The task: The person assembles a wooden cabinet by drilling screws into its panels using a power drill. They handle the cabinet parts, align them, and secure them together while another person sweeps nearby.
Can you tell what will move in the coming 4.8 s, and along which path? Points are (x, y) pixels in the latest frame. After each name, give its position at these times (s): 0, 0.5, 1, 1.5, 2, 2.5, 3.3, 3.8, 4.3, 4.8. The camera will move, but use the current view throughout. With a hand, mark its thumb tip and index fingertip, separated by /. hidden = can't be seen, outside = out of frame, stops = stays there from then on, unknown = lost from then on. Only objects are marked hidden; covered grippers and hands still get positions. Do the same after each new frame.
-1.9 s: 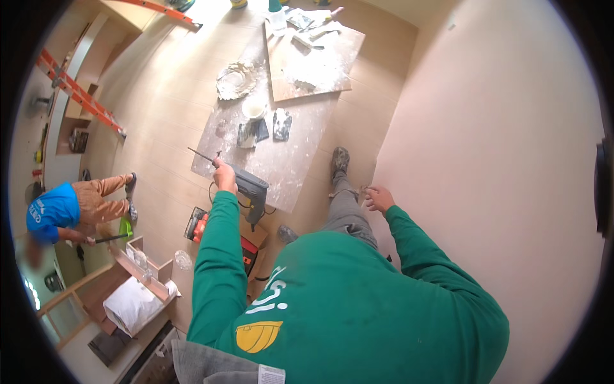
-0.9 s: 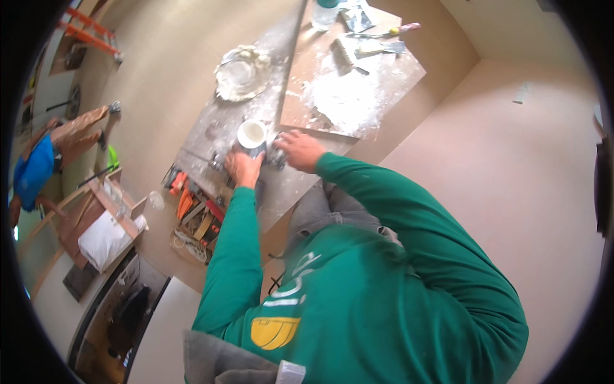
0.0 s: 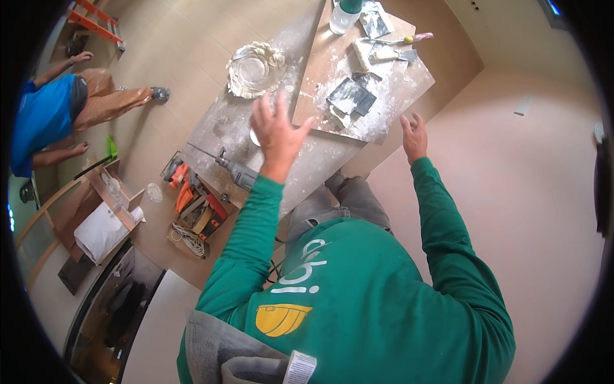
small white cup: (254, 137) (285, 110) (310, 67) (238, 134) (235, 174) (242, 186) (281, 195) (363, 152) (382, 121) (368, 59)
plaster-covered round plate: (255, 70) (255, 70) (255, 70) (255, 70) (239, 80) (238, 80) (274, 99) (412, 137) (405, 114) (391, 59)
left hand: (307, 121)/(278, 89) (287, 120)/(272, 92) (311, 80)/(292, 50) (246, 140)/(225, 120) (250, 177)/(225, 163) (262, 187)/(236, 175) (283, 202)/(261, 188) (344, 155)/(341, 135) (367, 128)/(365, 112) (361, 71)/(351, 58)
right hand: (401, 116)/(413, 114) (387, 125)/(390, 127) (388, 117)/(386, 126) (406, 94)/(410, 103) (267, 71)/(280, 64) (261, 73)/(267, 67) (274, 96)/(275, 91) (403, 137)/(402, 126) (401, 118)/(400, 111) (392, 67)/(388, 64)

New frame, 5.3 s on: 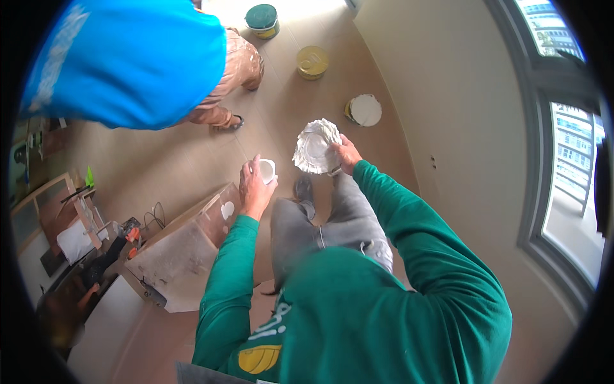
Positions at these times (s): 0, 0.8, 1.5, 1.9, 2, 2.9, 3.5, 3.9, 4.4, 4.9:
grey corded power drill: (154, 295) (154, 295) (154, 295) (154, 295) (154, 295) (154, 295) (154, 295) (161, 293) (158, 294) (146, 319)
small white cup: (266, 171) (311, 114) (316, 119) (316, 119) (316, 119) hidden hidden hidden hidden hidden
plaster-covered round plate: (318, 147) (318, 87) (318, 87) (318, 87) (318, 87) hidden hidden hidden hidden hidden
left hand: (275, 177)/(258, 155) (322, 124)/(307, 114) (331, 213)/(316, 219) (360, 251)/(363, 251) (355, 256)/(365, 246) (319, 318)/(336, 309) (259, 332)/(266, 327) (197, 330)/(199, 326) (164, 273)/(162, 266) (136, 287)/(139, 284)
right hand: (331, 150)/(329, 139) (341, 146)/(339, 132) (397, 171)/(388, 158) (402, 162)/(402, 144) (371, 174)/(374, 159) (298, 281)/(303, 265) (189, 283)/(195, 272) (165, 273)/(170, 256) (173, 276)/(178, 267) (164, 304)/(168, 296)

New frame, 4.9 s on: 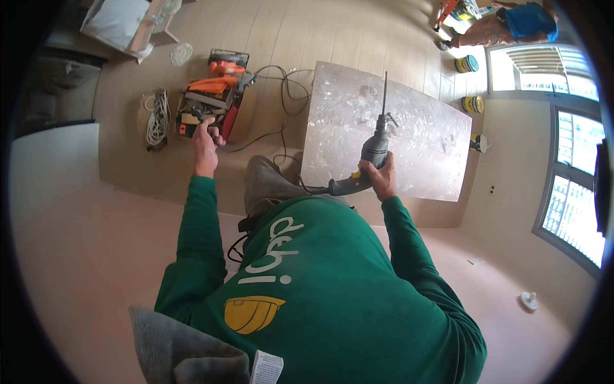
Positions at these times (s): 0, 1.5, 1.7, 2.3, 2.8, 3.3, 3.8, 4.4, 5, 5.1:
grey corded power drill: (370, 161) (248, 169) (242, 147) (238, 154) (240, 172) (237, 206) (282, 241) (314, 232) (317, 217) (317, 214)
left hand: (207, 121)/(214, 121) (283, 111)/(278, 133) (278, 89)/(274, 111) (274, 100)/(268, 119) (285, 119)/(274, 133) (288, 149)/(273, 159) (319, 167)/(319, 182) (320, 188)/(319, 210) (304, 176)/(289, 182) (301, 168)/(288, 174)
right hand: (361, 162)/(374, 154) (244, 250)/(243, 243) (227, 252)/(225, 245) (224, 258)/(227, 252) (222, 260)/(228, 257) (220, 267)/(227, 264) (248, 257)/(263, 243) (295, 233)/(321, 229) (298, 226)/(315, 234) (297, 224)/(314, 233)

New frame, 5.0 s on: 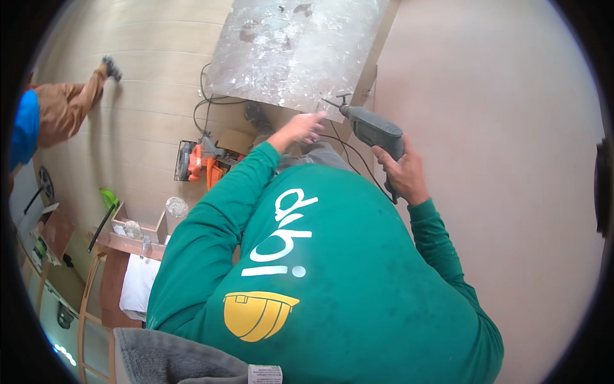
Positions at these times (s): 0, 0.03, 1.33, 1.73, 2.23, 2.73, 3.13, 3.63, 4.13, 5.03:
grey corded power drill: (376, 132) (374, 131) (373, 106) (372, 107) (379, 114) (384, 115) (387, 114) (396, 124) (396, 114) (379, 103)
black drill chuck key: (343, 97) (343, 97) (343, 97) (326, 93) (332, 99) (387, 158) (410, 188) hidden hidden (426, 191)
left hand: (324, 110)/(323, 120) (315, 110)/(313, 118) (288, 101)/(292, 110) (331, 88)/(332, 101) (335, 94)/(334, 103) (375, 149)/(374, 151) (382, 160)/(385, 161) (374, 144)/(383, 140) (382, 138)/(384, 127) (376, 126)/(362, 99)
right hand: (376, 149)/(387, 132) (374, 149)/(385, 132) (371, 118)/(384, 109) (371, 119)/(384, 111) (392, 111)/(388, 118) (404, 106)/(387, 113) (410, 104)/(389, 107) (386, 160)/(386, 146) (393, 145)/(395, 132) (382, 152)/(366, 147)

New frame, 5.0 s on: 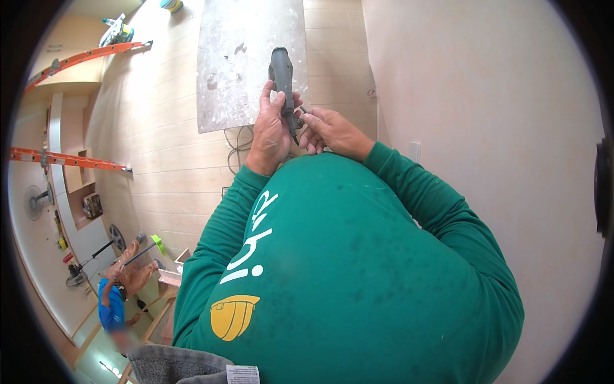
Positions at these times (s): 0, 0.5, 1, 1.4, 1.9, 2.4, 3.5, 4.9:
grey corded power drill: (281, 75) (281, 71) (276, 70) (275, 70) (290, 74) (303, 87) (279, 94) (285, 100)
left hand: (279, 94)/(274, 82) (279, 89)/(277, 78) (274, 87)/(273, 78) (275, 87)/(273, 78) (297, 91)/(289, 82) (307, 118)/(320, 115) (268, 85)/(290, 88) (271, 87)/(299, 94)
right hand: (306, 115)/(298, 120) (304, 116)/(306, 109) (312, 108)/(295, 107) (311, 112)/(295, 111) (322, 100)/(313, 103) (319, 102)/(323, 91) (269, 110)/(281, 81) (270, 97)/(297, 91)

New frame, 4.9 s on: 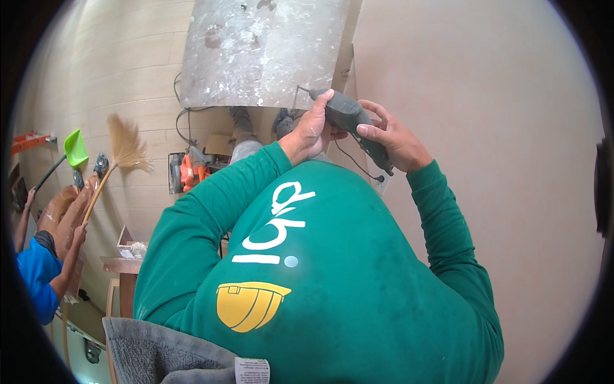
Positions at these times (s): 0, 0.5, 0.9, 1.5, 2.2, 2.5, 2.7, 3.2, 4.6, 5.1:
grey corded power drill: (347, 114) (349, 113) (349, 116) (351, 106) (357, 112) (359, 116) (360, 127) (359, 130) (362, 121) (368, 119)
left hand: (329, 88)/(350, 104) (332, 89)/(349, 101) (332, 91)/(350, 105) (333, 84)/(353, 97) (342, 90)/(355, 107) (346, 95)/(357, 113) (351, 105)/(356, 126) (350, 107)/(354, 125) (307, 92)/(326, 108) (296, 81)/(298, 88)
right hand: (360, 126)/(361, 108) (344, 129)/(362, 101) (344, 132)/(362, 105) (349, 121)/(363, 96) (353, 127)/(366, 113) (354, 131)/(366, 118) (356, 140)/(363, 135) (356, 141)/(365, 135) (360, 140)/(375, 123) (368, 140)/(380, 125)

